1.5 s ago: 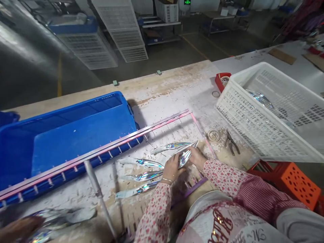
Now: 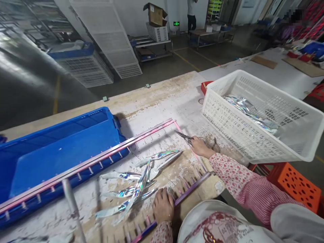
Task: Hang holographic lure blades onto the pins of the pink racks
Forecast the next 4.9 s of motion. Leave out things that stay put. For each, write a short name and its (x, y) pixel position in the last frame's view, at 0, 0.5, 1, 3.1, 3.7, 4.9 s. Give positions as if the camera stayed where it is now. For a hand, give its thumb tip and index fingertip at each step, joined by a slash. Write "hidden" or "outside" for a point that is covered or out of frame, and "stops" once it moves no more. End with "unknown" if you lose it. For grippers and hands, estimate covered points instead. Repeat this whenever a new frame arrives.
needle-nose pliers: (187, 138) (181, 135) (175, 141) (168, 144) (169, 144) (169, 149)
right hand: (192, 146)/(190, 144) (189, 140)/(188, 139) (176, 145)/(177, 146) (174, 154)/(172, 152) (177, 149)/(175, 149) (174, 161)/(171, 158)

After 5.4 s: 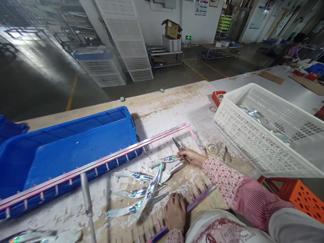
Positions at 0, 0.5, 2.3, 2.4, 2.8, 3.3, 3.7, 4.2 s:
needle-nose pliers: (181, 149) (181, 149) (167, 164) (168, 160) (171, 147) (172, 152) (169, 159) hidden
right hand: (179, 155)/(178, 154) (182, 156)/(182, 157) (170, 182)/(165, 180) unknown

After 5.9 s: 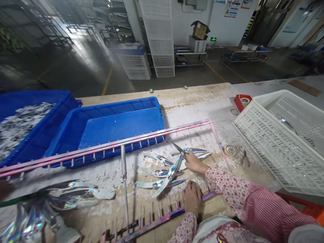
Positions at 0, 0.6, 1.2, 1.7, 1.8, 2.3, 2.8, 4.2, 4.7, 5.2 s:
needle-nose pliers: (182, 152) (180, 147) (172, 151) (172, 152) (175, 154) (158, 168) (178, 152) (165, 159) (168, 155) (165, 157)
left hand: (196, 188)/(196, 183) (170, 205)/(171, 197) (158, 211)/(163, 203) (159, 213)/(164, 204) (159, 213)/(164, 205) (159, 214)/(163, 205) (159, 213)/(163, 204) (93, 174)/(103, 172) (93, 201)/(104, 199) (131, 210)/(139, 205)
right hand: (186, 163)/(184, 160) (185, 156)/(183, 153) (173, 157)/(170, 158) (172, 162)/(172, 158) (173, 163)/(173, 159) (158, 189)/(155, 182) (178, 162)/(175, 159) (163, 168)/(163, 168) (168, 165)/(168, 162) (162, 166)/(163, 165)

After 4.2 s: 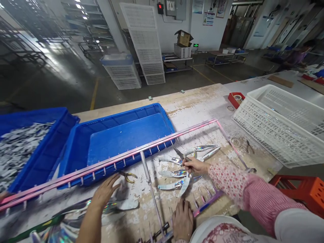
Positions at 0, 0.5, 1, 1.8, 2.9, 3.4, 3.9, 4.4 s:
needle-nose pliers: (183, 157) (183, 154) (181, 155) (183, 156) (166, 161) (169, 160) (175, 161) (172, 159)
left hand: (112, 185)/(121, 182) (117, 211)/(127, 208) (159, 211)/(164, 206) (187, 209)/(187, 202) (189, 210)/(189, 202) stops
right hand: (183, 165)/(182, 166) (185, 163)/(184, 160) (180, 164)/(181, 163) (183, 166)/(179, 162) (170, 166)/(169, 166) (172, 168)/(169, 167) (175, 172)/(172, 168) (174, 168)/(171, 167)

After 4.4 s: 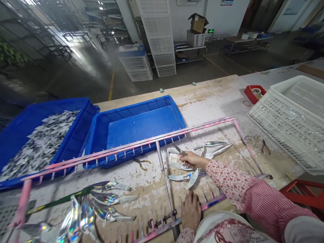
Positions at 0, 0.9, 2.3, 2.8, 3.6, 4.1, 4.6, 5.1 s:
needle-nose pliers: (181, 153) (185, 150) (182, 153) (167, 177) (179, 156) (179, 162) (182, 150) (179, 153)
right hand: (183, 161)/(180, 159) (189, 159)/(187, 156) (182, 161)/(180, 160) (177, 185)/(173, 185) (182, 163)/(177, 161) (181, 171)/(178, 169) (187, 160)/(185, 156) (179, 159)/(178, 162)

